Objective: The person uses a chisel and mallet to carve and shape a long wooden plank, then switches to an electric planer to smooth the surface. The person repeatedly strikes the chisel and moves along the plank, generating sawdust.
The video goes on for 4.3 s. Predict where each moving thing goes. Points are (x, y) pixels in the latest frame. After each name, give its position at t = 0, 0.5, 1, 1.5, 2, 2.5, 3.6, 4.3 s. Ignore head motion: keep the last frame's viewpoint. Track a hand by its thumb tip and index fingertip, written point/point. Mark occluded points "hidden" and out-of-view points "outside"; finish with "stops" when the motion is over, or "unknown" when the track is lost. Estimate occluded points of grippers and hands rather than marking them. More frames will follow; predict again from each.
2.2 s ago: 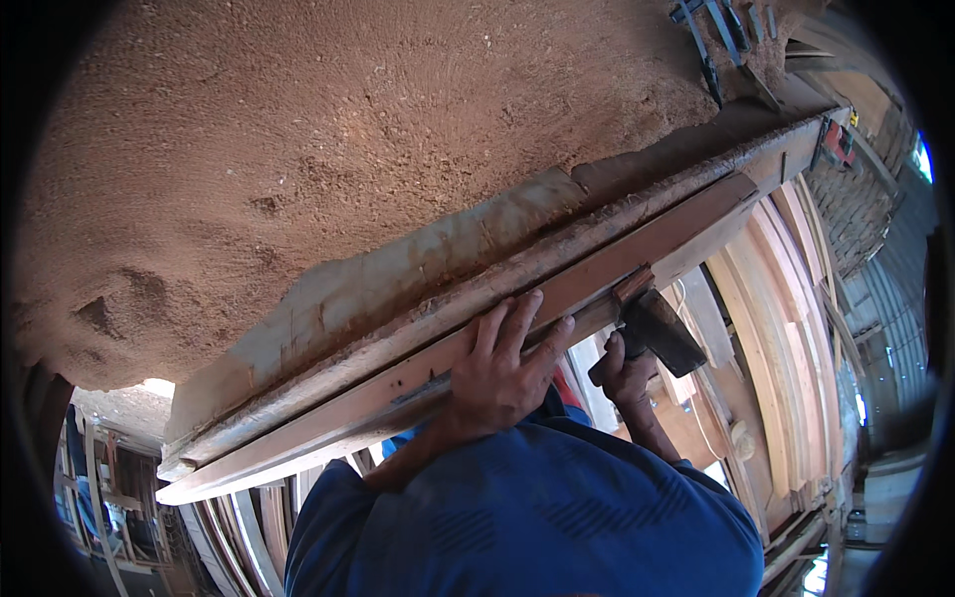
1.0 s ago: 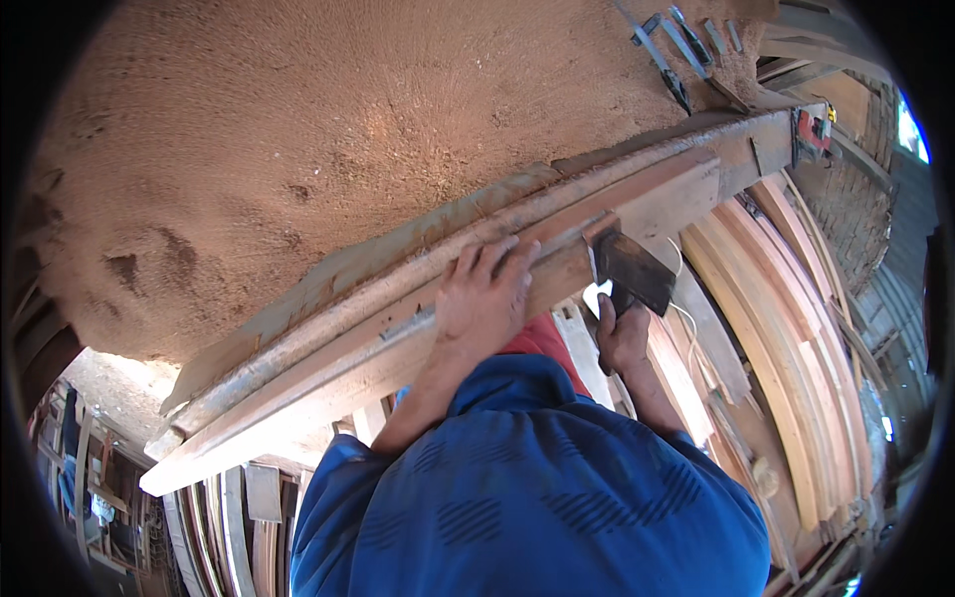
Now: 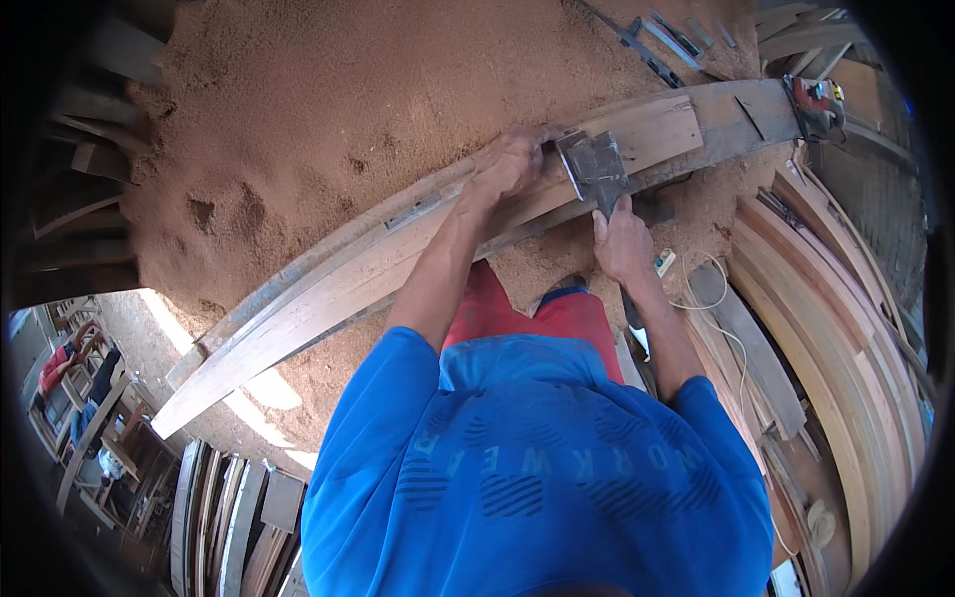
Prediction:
dark wooden mallet: (604, 185) (595, 184) (592, 179) (595, 185) (624, 218) (590, 294) (628, 300) (624, 270)
long wooden plank: (425, 248) (425, 248) (425, 248) (425, 248) (425, 248) (485, 171) (479, 193) (495, 193)
left hand: (533, 169)/(555, 151) (535, 158)/(554, 143) (532, 151)/(554, 139) (534, 151)/(552, 138) (565, 179)/(552, 118) (544, 185)/(567, 132) (486, 243)/(482, 165) (499, 226)/(495, 172)
right hand: (598, 227)/(619, 217) (592, 218)/(612, 214) (586, 210)/(607, 201) (595, 224)/(616, 218) (604, 252)/(604, 260) (575, 298)/(566, 305) (609, 303)/(601, 309) (604, 279)/(595, 284)

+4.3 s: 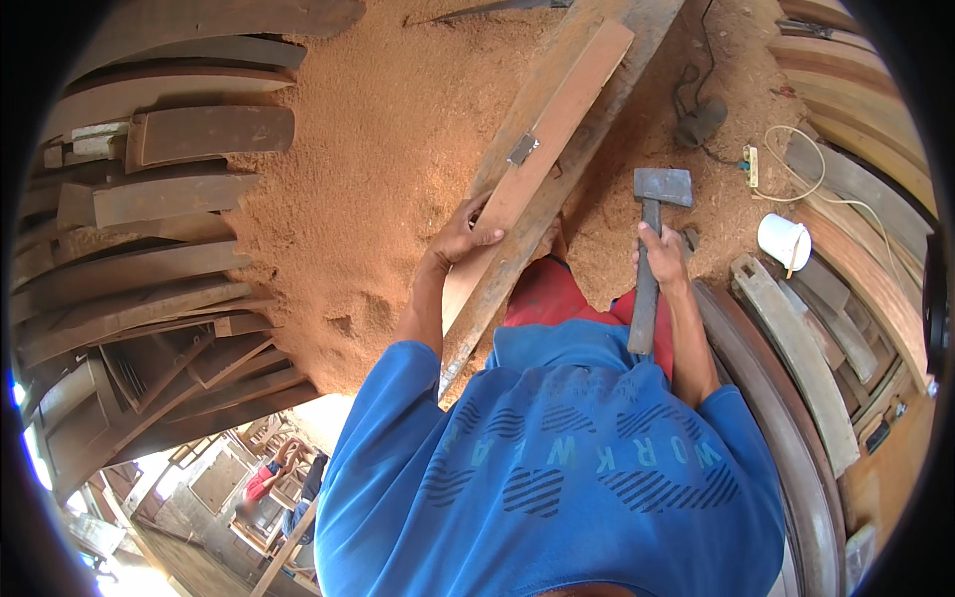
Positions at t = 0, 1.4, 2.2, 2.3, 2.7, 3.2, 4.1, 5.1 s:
dark wooden mallet: (657, 203) (659, 210) (592, 151) (586, 151) (568, 161) (554, 152) (550, 167) (551, 142)
long wooden plank: (507, 209) (511, 223) (426, 288) stops
left hand: (504, 239)/(495, 195) (521, 250)/(491, 190) (507, 169)/(486, 145) (505, 154)/(494, 136) (512, 156)/(498, 140) (518, 200)/(482, 170) (510, 192)/(488, 159) (511, 147)/(510, 139)
right hand: (640, 223)/(640, 233) (643, 231)/(642, 240) (596, 208)/(612, 208) (585, 205)/(603, 203) (565, 198)/(585, 187) (565, 199)/(586, 185) (566, 211)/(586, 200) (554, 184)/(574, 166)

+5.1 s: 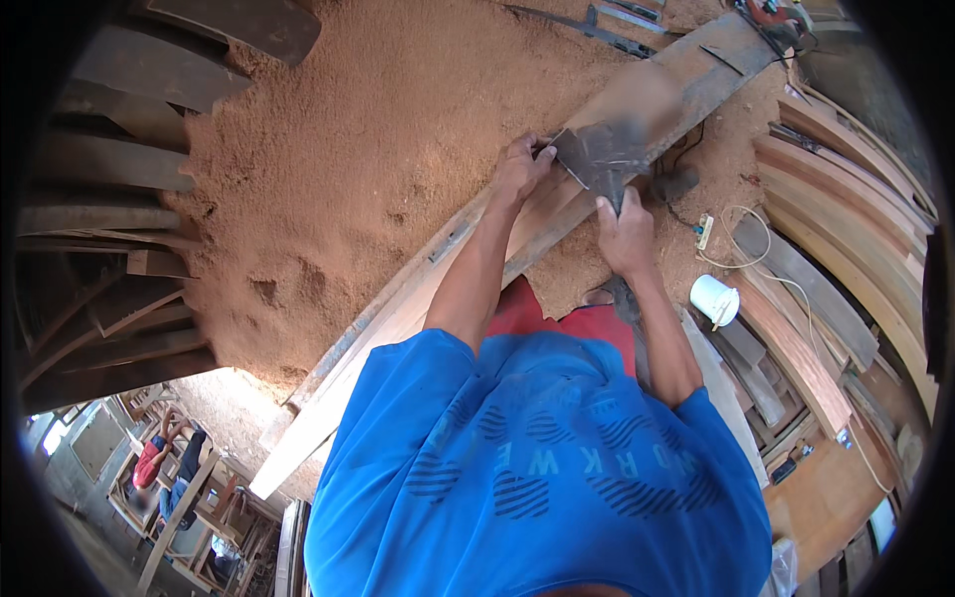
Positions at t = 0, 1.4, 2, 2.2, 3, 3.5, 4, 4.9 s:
dark wooden mallet: (612, 164) (586, 153) (602, 186) (601, 178) (583, 159) (581, 162) (627, 181) (589, 164)
right hand: (605, 202)/(620, 192) (586, 200)/(605, 197) (603, 225)/(621, 226) (604, 224)/(622, 222) (585, 203)/(604, 199) (584, 206)/(604, 203) (609, 218)/(625, 221) (590, 200)/(610, 198)

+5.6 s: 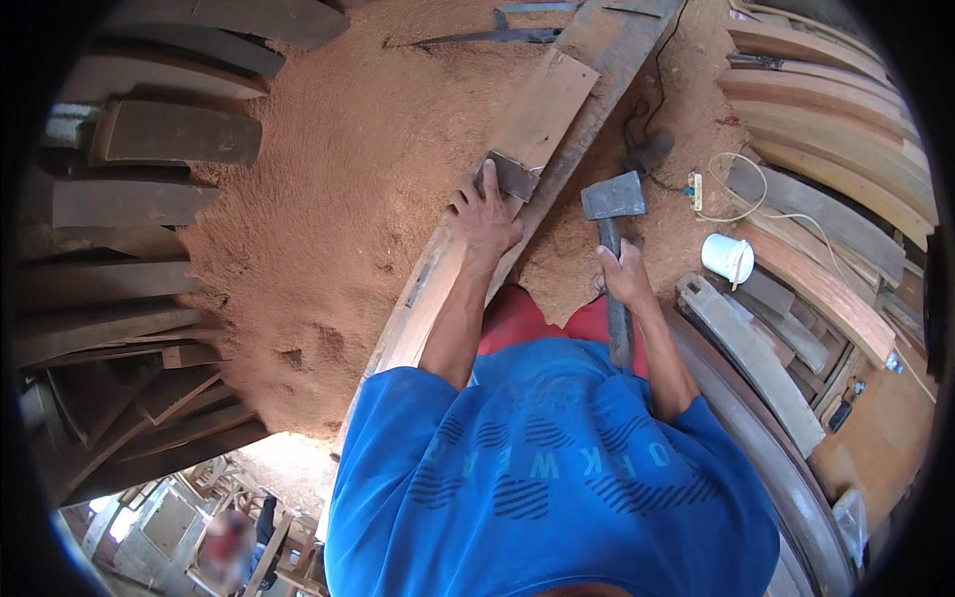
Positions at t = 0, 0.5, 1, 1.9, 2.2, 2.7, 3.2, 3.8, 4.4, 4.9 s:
dark wooden mallet: (610, 213) (637, 212) (625, 222) (607, 207) (605, 180) (607, 132) (594, 89) (598, 172) (570, 175) (616, 205)
long wooden plank: (461, 257) (495, 238) (473, 231) (491, 241) (487, 252) (409, 372) (429, 344) (500, 228) stops
small dark wood block: (512, 176) (512, 176) (512, 176) (512, 176) (512, 176) (512, 176) (512, 176) (512, 176) (529, 149) (548, 153)
left hand: (519, 218)/(484, 163) (507, 228)/(472, 166) (488, 211)/(463, 156) (522, 232)/(490, 176) (521, 235)/(466, 184) (446, 369)/(412, 325) (445, 354)/(416, 311) (506, 196)/(492, 164) (531, 156)/(526, 148) (528, 189)/(510, 141)
right hand: (599, 246)/(603, 256) (624, 246)/(627, 258) (611, 254)/(613, 264) (594, 244)/(596, 254) (592, 219)/(596, 227) (581, 159)/(590, 157) (578, 127)/(595, 129) (593, 209)/(606, 191) (569, 206)/(588, 199) (600, 240)/(602, 240)

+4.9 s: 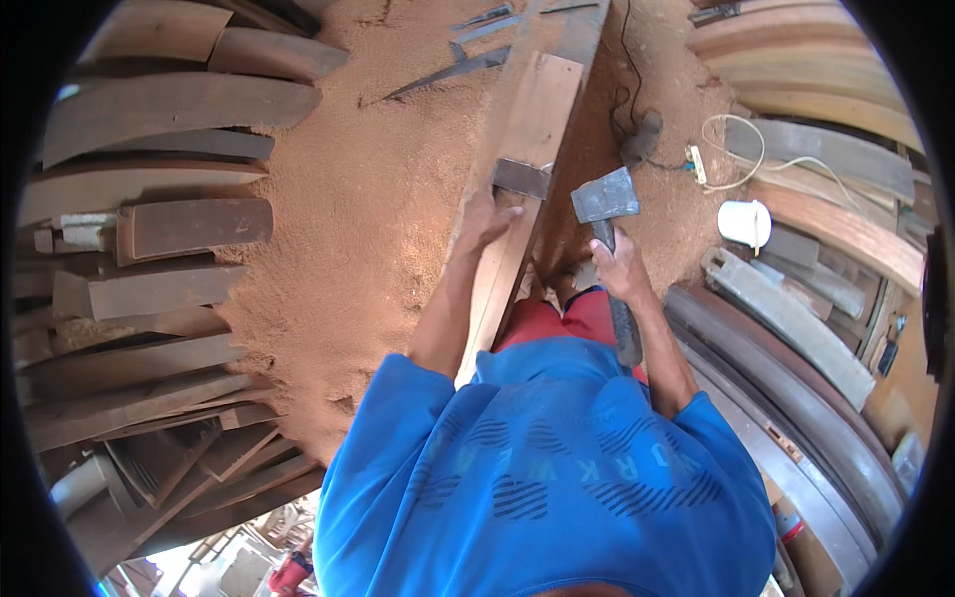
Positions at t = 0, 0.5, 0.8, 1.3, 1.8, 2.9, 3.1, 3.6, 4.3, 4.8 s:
dark wooden mallet: (604, 209) (630, 209) (592, 195) (560, 193) (553, 192) (540, 190) (541, 193) (562, 187) (531, 196) (557, 192)
small dark wood block: (522, 179) (519, 181) (521, 180) (517, 179) (509, 176) (504, 171) (503, 174) (518, 180) (501, 176) (514, 181)
left hand: (521, 213)/(494, 172) (500, 212)/(468, 188) (503, 207)/(473, 184) (511, 181)/(504, 167) (508, 189)/(506, 161) (501, 192)/(510, 169) (501, 170)/(510, 158) (510, 168)/(518, 157) (501, 153)/(515, 159) (514, 178)/(514, 156)
right hand: (596, 248)/(600, 246) (626, 254)/(635, 237) (593, 240)/(605, 217) (556, 228)/(573, 212) (554, 227)/(573, 218) (541, 223)/(560, 220) (544, 227)/(564, 219) (538, 215)/(554, 195) (534, 223)/(555, 216) (561, 226)/(581, 223)

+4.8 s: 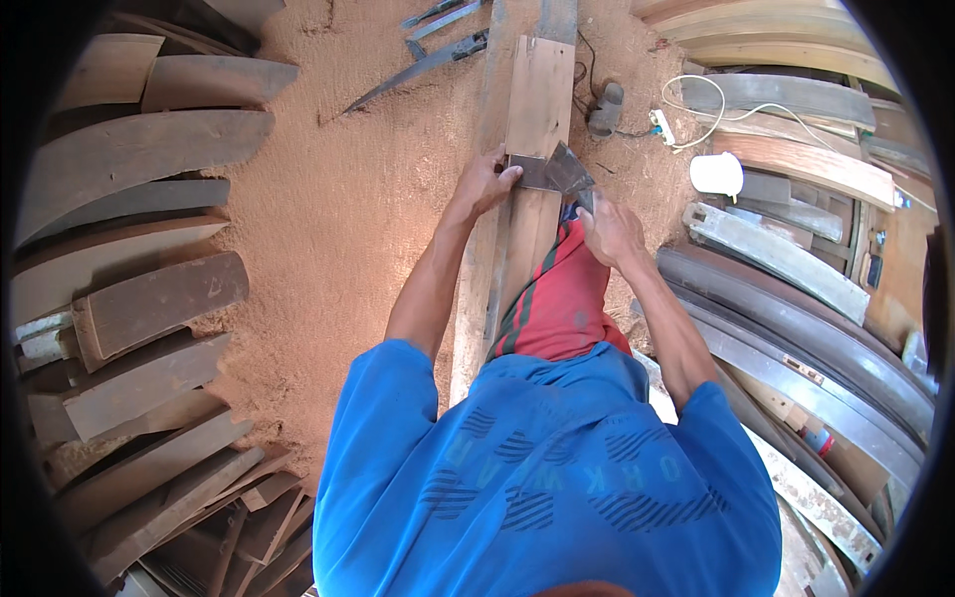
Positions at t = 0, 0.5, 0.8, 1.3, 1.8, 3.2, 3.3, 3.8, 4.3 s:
dark wooden mallet: (570, 176) (571, 182) (613, 208) (599, 281) (588, 255) (624, 138) (600, 120) (617, 125) (612, 168)
long wooden plank: (527, 236) (527, 236) (527, 236) (520, 215) (500, 205) (527, 246) (536, 257) (538, 271) (531, 276)
small dark wood block: (528, 172) (530, 166) (549, 170) (555, 175) (555, 175) (539, 174) (537, 185) (550, 189) (556, 186)
left hand: (518, 169)/(510, 145) (518, 167)/(502, 144) (521, 143)/(481, 120) (504, 125)/(459, 122) (513, 124)/(479, 135) (510, 178)/(484, 169) (522, 201)/(502, 184) (539, 194)/(512, 178) (542, 192)/(520, 188)
right hand: (582, 211)/(599, 205) (580, 216)/(595, 208) (605, 239)/(613, 237) (600, 300)/(603, 303) (583, 266)/(584, 273) (618, 159)/(617, 150) (604, 148)/(605, 140) (611, 149)/(613, 141) (613, 183)/(609, 171)

